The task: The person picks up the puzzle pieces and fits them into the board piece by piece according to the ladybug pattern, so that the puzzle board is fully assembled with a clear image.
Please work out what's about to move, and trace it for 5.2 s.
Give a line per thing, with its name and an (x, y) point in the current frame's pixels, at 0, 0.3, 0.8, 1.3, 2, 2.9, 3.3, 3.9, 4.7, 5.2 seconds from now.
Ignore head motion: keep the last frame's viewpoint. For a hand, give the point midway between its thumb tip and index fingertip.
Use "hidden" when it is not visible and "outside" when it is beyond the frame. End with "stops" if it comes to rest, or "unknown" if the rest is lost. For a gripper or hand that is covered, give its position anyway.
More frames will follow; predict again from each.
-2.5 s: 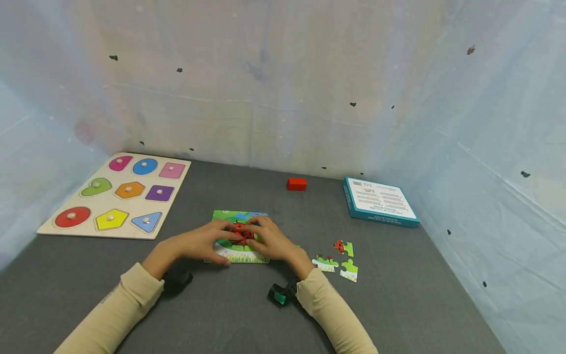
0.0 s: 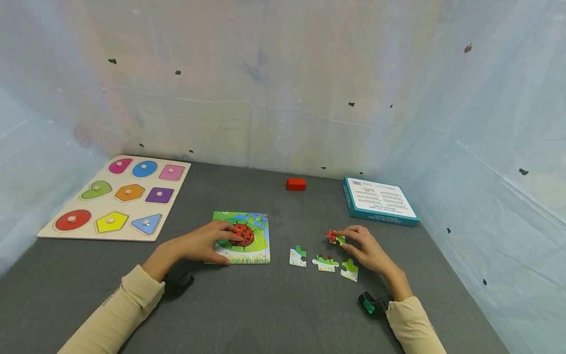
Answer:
red and green ladybug puzzle piece: (335, 238) (315, 232) (269, 230) (257, 236) stops
white and dark green corner puzzle piece: (298, 257) (298, 257) (298, 257) (298, 257) (298, 257) (298, 257) (298, 257) (298, 257) (297, 258) (262, 249)
left hand: (231, 253) (232, 253) (233, 253) (232, 252) (236, 249) (230, 252) (218, 249) (215, 248) unknown
right hand: (337, 241) (316, 236) (269, 235) (253, 240) (252, 240) (252, 244) (252, 244) (274, 240) (294, 261) (261, 252)

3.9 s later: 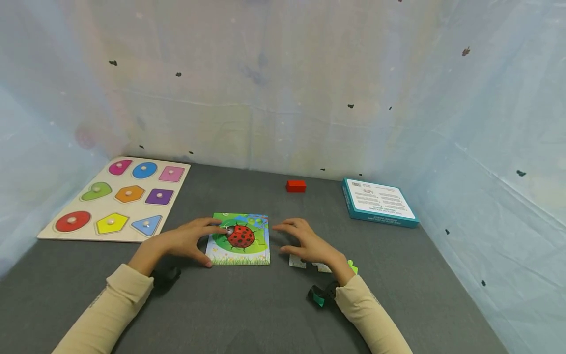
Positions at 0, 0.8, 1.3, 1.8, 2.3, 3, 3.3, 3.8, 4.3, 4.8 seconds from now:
white and dark green corner puzzle piece: (297, 261) (297, 259) (263, 250) (225, 253) (218, 255) stops
right hand: (274, 241) (294, 263) (261, 253) (224, 256) (218, 255) (218, 255) (219, 255) (266, 242) (316, 256) (323, 266)

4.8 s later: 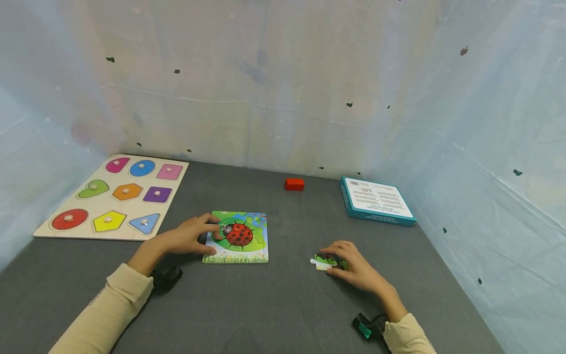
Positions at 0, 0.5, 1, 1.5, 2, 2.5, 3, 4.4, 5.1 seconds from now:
wide green and white edge puzzle piece: (324, 263) (324, 262) (314, 255) (275, 245) (242, 250) (235, 253) stops
right hand: (321, 264) (322, 265) (311, 259) (271, 251) (238, 253) (232, 256) (232, 257) (297, 250) (341, 266)

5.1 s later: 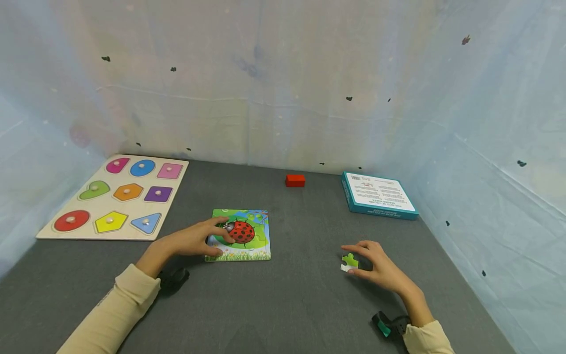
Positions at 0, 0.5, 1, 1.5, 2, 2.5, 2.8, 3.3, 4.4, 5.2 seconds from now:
light green and white corner puzzle piece: (349, 264) (350, 263) (348, 261) (323, 247) (280, 242) (260, 249) stops
left hand: (222, 251) (222, 251) (222, 251) (222, 251) (221, 252) (222, 252) (222, 251) (231, 250) (239, 255) (238, 255)
right hand: (343, 262) (344, 266) (344, 263) (320, 250) (276, 245) (255, 248) stops

